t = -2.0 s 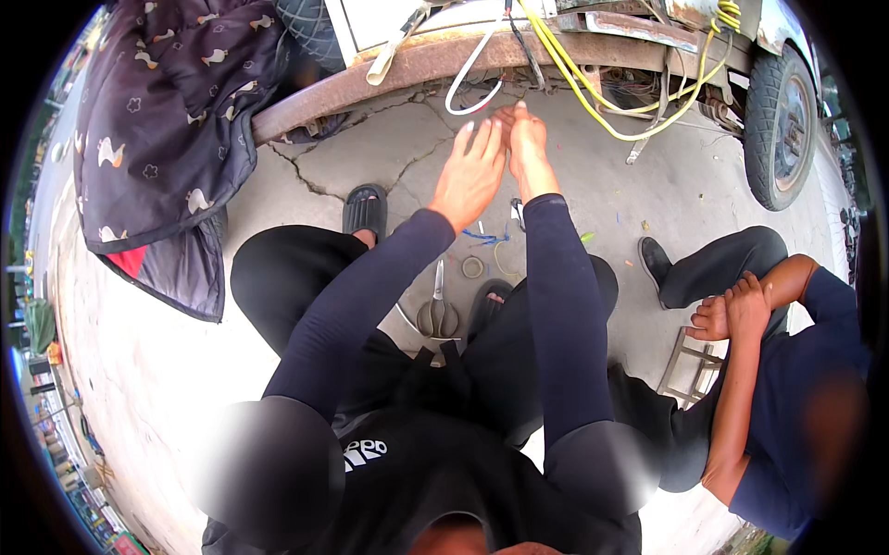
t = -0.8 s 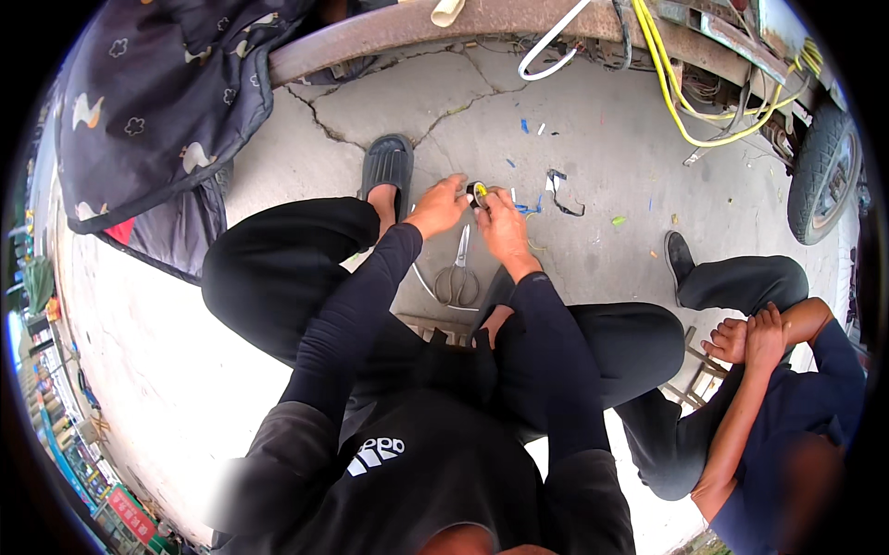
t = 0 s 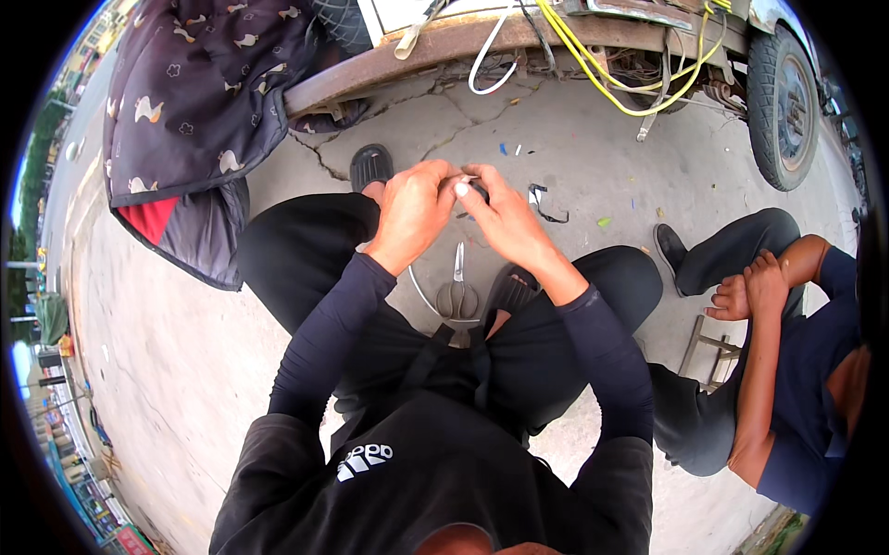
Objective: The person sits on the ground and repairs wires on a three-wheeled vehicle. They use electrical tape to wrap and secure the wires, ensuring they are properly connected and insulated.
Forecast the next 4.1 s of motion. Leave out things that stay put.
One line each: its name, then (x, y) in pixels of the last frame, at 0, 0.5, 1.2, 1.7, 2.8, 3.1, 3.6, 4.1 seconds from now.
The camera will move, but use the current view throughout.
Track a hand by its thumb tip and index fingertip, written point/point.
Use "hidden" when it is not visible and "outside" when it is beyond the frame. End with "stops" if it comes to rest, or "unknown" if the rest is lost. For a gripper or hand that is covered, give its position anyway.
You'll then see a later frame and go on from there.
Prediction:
black electrical tape roll with yellow core: (475, 189) (550, 73) (531, 56) (521, 47) (521, 44) (521, 43) (513, 32) hidden
white electrical cable: (476, 69) (476, 69) (480, 53) stops
left hand: (457, 179)/(451, 174) (532, 61)/(532, 68) (517, 44)/(511, 44) (507, 46)/(510, 54) (507, 46)/(504, 45) (509, 49)/(507, 46) (517, 61)/(514, 65) (510, 42)/(515, 56)
right hand: (463, 191)/(468, 178) (542, 72)/(534, 77) (526, 50)/(525, 53) (515, 48)/(510, 49) (509, 41)/(509, 46) (513, 42)/(513, 49) (520, 47)/(521, 44) (520, 54)/(519, 44)

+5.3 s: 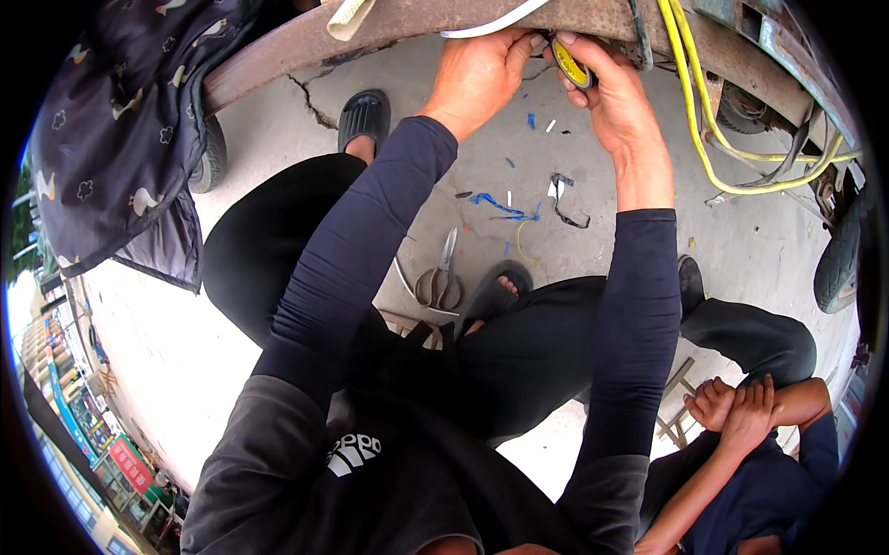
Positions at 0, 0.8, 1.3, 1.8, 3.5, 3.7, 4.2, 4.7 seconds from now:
black electrical tape roll with yellow core: (571, 61) (564, 54) (560, 50) hidden (595, 67) (594, 69) (602, 72) (597, 65)
white electrical cable: (479, 31) (488, 45) (492, 33) (502, 33) (499, 38) (500, 41) (488, 40) (500, 53)
left hand: (534, 46)/(521, 39) (558, 54)/(556, 82) (543, 26)/(557, 31) (548, 45)/(545, 59) (567, 31)/(578, 55) (570, 45)/(565, 74) (566, 57)/(556, 53) (583, 83)/(566, 85)
right hand: (563, 40)/(552, 43) (577, 64)/(575, 52) (552, 56)/(547, 41) (557, 48)/(560, 43) (579, 72)/(582, 60) (586, 73)/(583, 67) (582, 70)/(605, 77) (570, 96)/(566, 69)

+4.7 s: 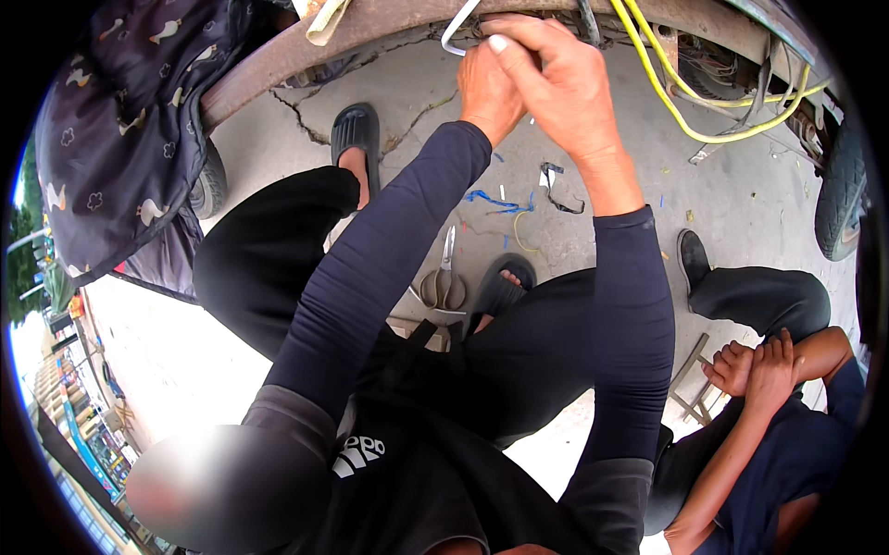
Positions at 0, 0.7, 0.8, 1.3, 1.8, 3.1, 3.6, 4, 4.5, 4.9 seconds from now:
black electrical tape roll with yellow core: (539, 23) (532, 16) (533, 17) (542, 26) hidden (525, 21) (537, 30) (539, 36) (541, 44) (542, 52)
left hand: (530, 40)/(518, 48) (509, 5)/(517, 29) (512, 12)/(525, 35) (502, 15)/(496, 18) (530, 47)/(521, 51) (509, 3)/(508, 35) (500, 16)/(500, 29) (505, 26)/(497, 25) (522, 62)/(507, 62) (520, 33)/(520, 50)
right hand: (505, 42)/(497, 22) (539, 21)/(547, 8) (541, 23)/(548, 11) (549, 33)/(557, 15) (521, 36)/(524, 33) (532, 25)/(545, 16) (547, 34)/(551, 16) (554, 40)/(562, 37) (490, 54)/(500, 54) (551, 56)/(553, 36)

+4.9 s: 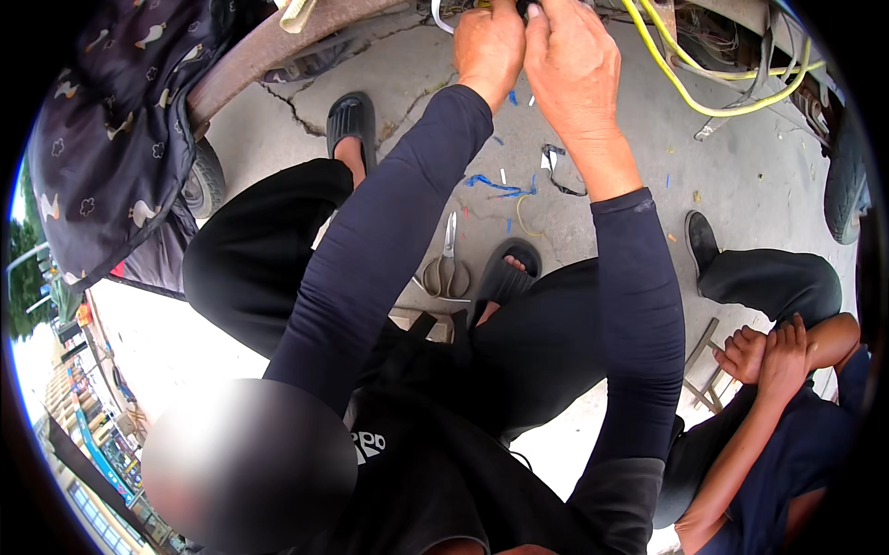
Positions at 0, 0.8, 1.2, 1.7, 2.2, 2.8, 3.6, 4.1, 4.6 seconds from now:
black electrical tape roll with yellow core: (525, 7) (504, 5) outside outside outside hidden hidden (528, 1) hidden
white electrical cable: (438, 14) (416, 2) (413, 5) (436, 1) outside (429, 5) outside outside outside
left hand: outside/(509, 17) outside/(482, 9) outside (526, 29)/(508, 33) outside/(503, 6) (501, 5)/(500, 8) outside/(511, 15) (495, 1)/(505, 14) (533, 31)/(514, 27)
right hand: (535, 10)/outside outside (544, 8)/(550, 4) (455, 20)/(466, 15) (533, 3)/outside (530, 20)/(543, 13) (541, 15)/outside (533, 17)/(545, 6) (482, 33)/(484, 14)

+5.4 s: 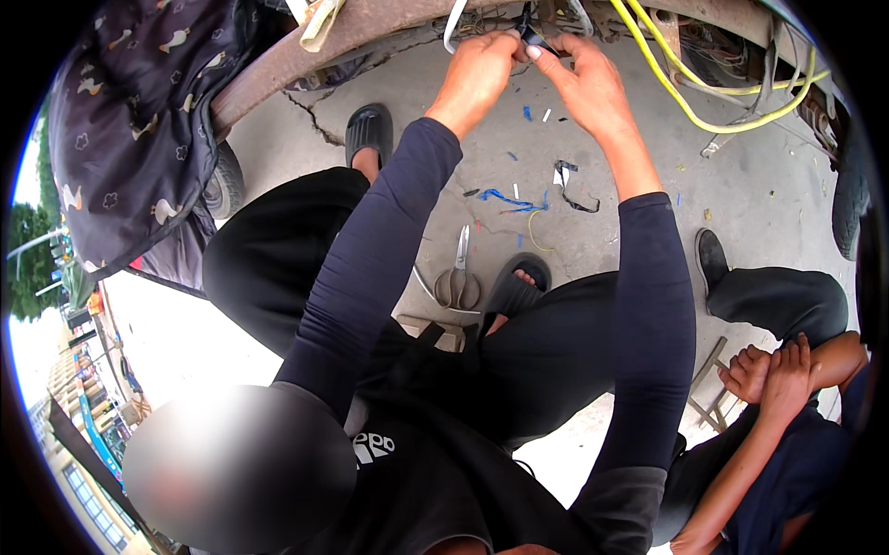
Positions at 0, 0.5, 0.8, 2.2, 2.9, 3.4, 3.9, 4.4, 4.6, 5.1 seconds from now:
black electrical tape roll with yellow core: hidden (494, 32) hidden (540, 44) (482, 19) (517, 10) (533, 32) (502, 18) (488, 13) (476, 7)
white electrical cable: (453, 22) (453, 25) (444, 21) (438, 27) (436, 28) (452, 6) (449, 11) (441, 23) stops
left hand: (510, 31)/(517, 53) (511, 46)/(510, 56) (494, 22)/(507, 50) (500, 34)/(496, 31) (503, 25)/(505, 47) (495, 2)/(492, 25) (497, 4)/(501, 10) (506, 30)/(499, 32) (513, 40)/(510, 50) (498, 7)/(512, 32)
right hand: (528, 54)/(545, 38) (491, 51)/(507, 42) (503, 39)/(504, 20) (536, 20)/(519, 35) (527, 25)/(526, 11) (510, 14)/(501, 6) (514, 9)/(507, 13) (497, 16)/(515, 30) (468, 25)/(509, 25) (502, 3)/(507, 1)

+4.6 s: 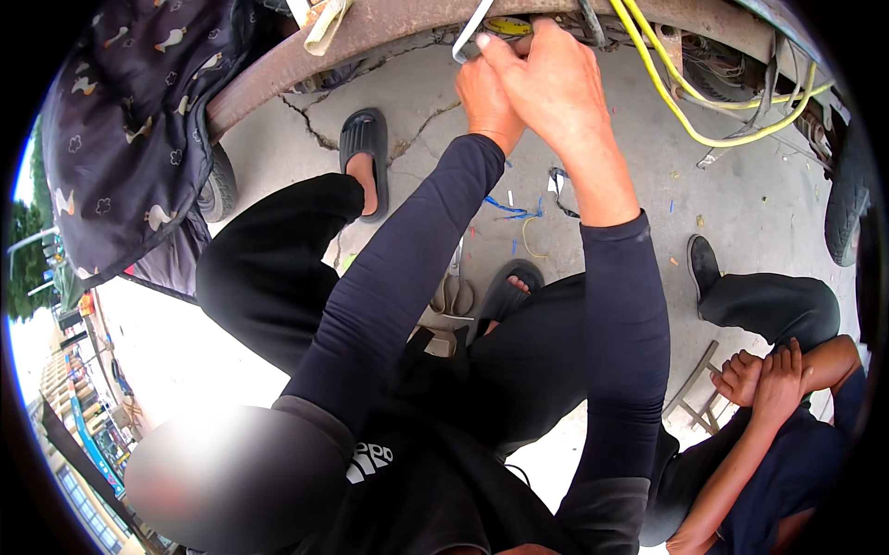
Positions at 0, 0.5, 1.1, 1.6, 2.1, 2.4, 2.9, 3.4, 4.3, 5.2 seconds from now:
black electrical tape roll with yellow core: (508, 26) (497, 20) (532, 28) (540, 42) (548, 16) (561, 36) (540, 33) (502, 30) (554, 59) hidden
white electrical cable: (467, 33) (464, 28) (473, 16) (480, 17) (463, 12) (457, 20) (458, 33) (447, 39) (453, 50) (445, 52)
left hand: (530, 55)/(525, 64) (519, 21)/(529, 47) (518, 11)/(525, 29) (518, 15)/(517, 39) (522, 9)/(523, 28) (518, 17)/(519, 16) (528, 48)/(519, 53) (523, 35)/(524, 46) (530, 30)/(527, 50) (543, 57)/(524, 68)
right hand: (489, 38)/(528, 40) (527, 19)/(528, 16) (534, 22)/(528, 19) (535, 19)/(521, 25) (552, 18)/(532, 19) (565, 22)/(541, 28) (508, 25)/(531, 32) (546, 30)/(539, 33) (566, 52)/(575, 44) (485, 68)/(487, 60)

